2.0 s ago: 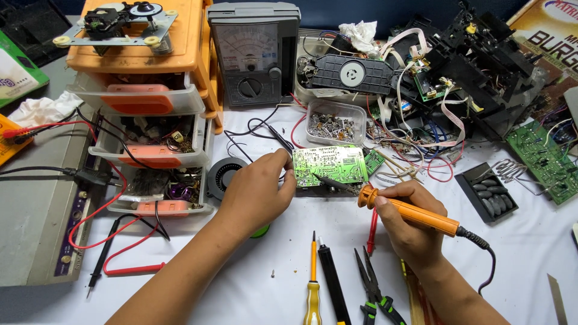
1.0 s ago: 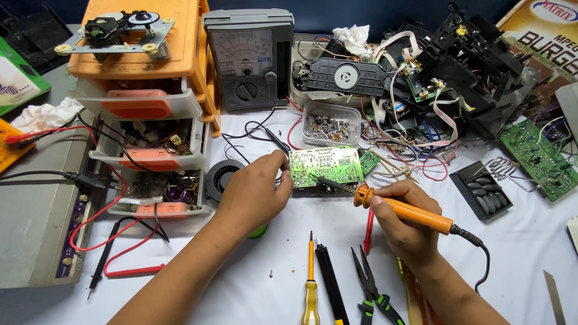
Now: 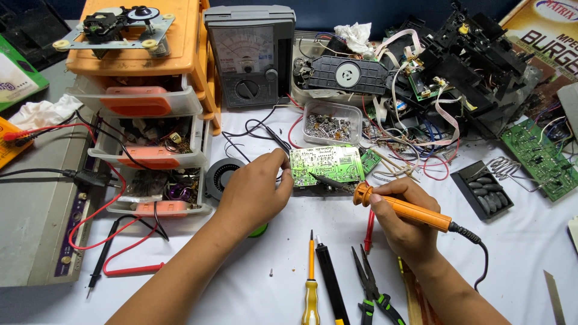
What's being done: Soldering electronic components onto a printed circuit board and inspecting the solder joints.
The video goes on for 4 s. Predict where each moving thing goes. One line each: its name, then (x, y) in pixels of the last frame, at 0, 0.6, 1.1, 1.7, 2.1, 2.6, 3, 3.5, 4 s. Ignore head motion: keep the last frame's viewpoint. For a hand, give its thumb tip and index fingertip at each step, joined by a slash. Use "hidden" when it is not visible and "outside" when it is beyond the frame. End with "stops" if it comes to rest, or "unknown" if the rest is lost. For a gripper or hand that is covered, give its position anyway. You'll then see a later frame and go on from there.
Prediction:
orange soldering iron: (396, 206) (520, 199) outside outside outside (562, 197) stops
left hand: (284, 173)/(287, 169) (286, 173)/(282, 173) (280, 166)/(275, 166) (277, 168)/(274, 163) (274, 168)/(276, 153) (273, 167)/(272, 155) (277, 194)/(279, 172) (283, 214)/(284, 185) (280, 212)/(282, 181)
right hand: (376, 193)/(376, 192) (501, 182)/(507, 182) outside outside outside/(574, 193) (554, 253)/(567, 260) (434, 208)/(430, 201) (364, 173)/(360, 178) (361, 177)/(362, 184)

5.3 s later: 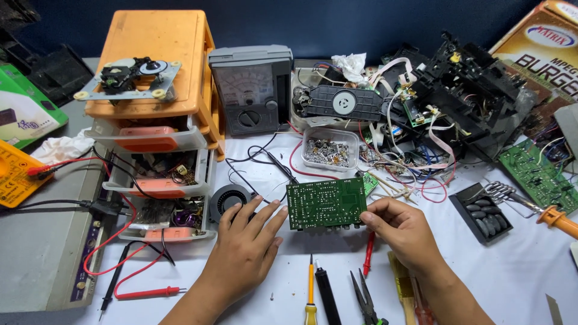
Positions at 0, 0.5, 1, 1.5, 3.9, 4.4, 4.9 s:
orange soldering iron: (560, 222) (560, 222) (560, 222) (560, 222) hidden (432, 217) (407, 228)
thin solder wire: hidden hidden hidden hidden (294, 200) (293, 207) (294, 212)
left hand: (278, 239)/(286, 211) (277, 239)/(285, 213) (275, 237)/(283, 215) (275, 228)/(276, 196) (282, 202)/(289, 199) (284, 208)/(284, 208) (285, 214)/(284, 211)

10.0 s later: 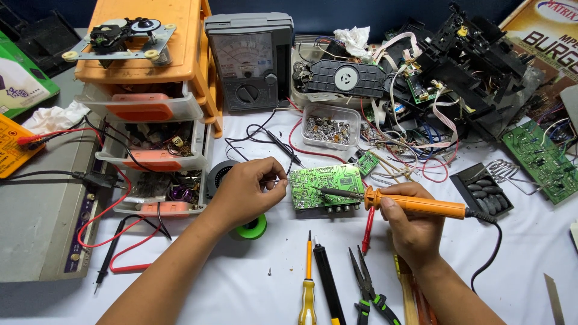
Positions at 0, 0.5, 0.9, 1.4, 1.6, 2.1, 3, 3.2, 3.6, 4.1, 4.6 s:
orange soldering iron: (408, 204) (525, 191) (569, 191) outside outside outside stops
green and brown circuit board with jacks: (327, 188) (327, 188) (327, 188) (327, 188) (327, 188) (327, 188) (329, 190) (326, 188) (342, 180) (392, 178) (369, 199)
left hand: (284, 183)/(282, 183) (280, 183)/(278, 183) (280, 182)/(279, 183) (279, 181)/(278, 182) (279, 180)/(278, 183) (279, 180)/(278, 182) (280, 179)/(281, 175) (280, 178)/(280, 174) (279, 177)/(280, 175) (284, 180)/(285, 176) (326, 238)/(326, 168)
right hand: (387, 198)/(381, 193) (487, 179)/(488, 175) unknown

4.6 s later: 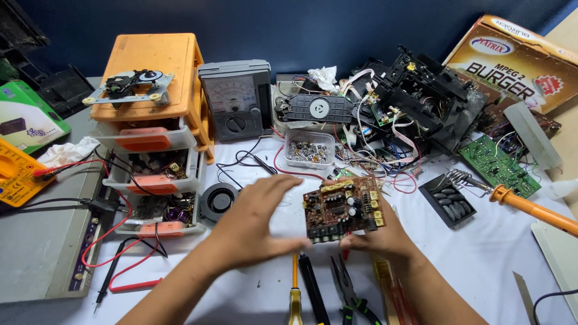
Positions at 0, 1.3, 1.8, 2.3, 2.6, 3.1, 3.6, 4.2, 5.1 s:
green and brown circuit board with jacks: (343, 209) (312, 199) stops
left hand: (303, 242)/(300, 182) (289, 223)/(291, 178) stops
right hand: (338, 245)/(340, 181) (340, 219)/(345, 172) stops

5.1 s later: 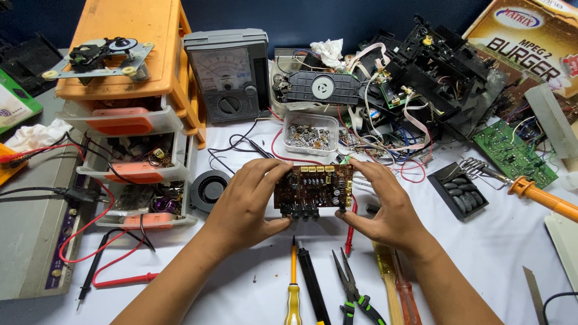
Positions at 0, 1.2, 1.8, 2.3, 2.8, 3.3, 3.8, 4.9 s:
left hand: (287, 214)/(292, 165) (289, 215)/(288, 164) (290, 216)/(288, 164) (291, 219)/(288, 165) (291, 222)/(289, 165) (299, 224)/(289, 164) (299, 224)/(289, 164) (292, 218)/(287, 167)

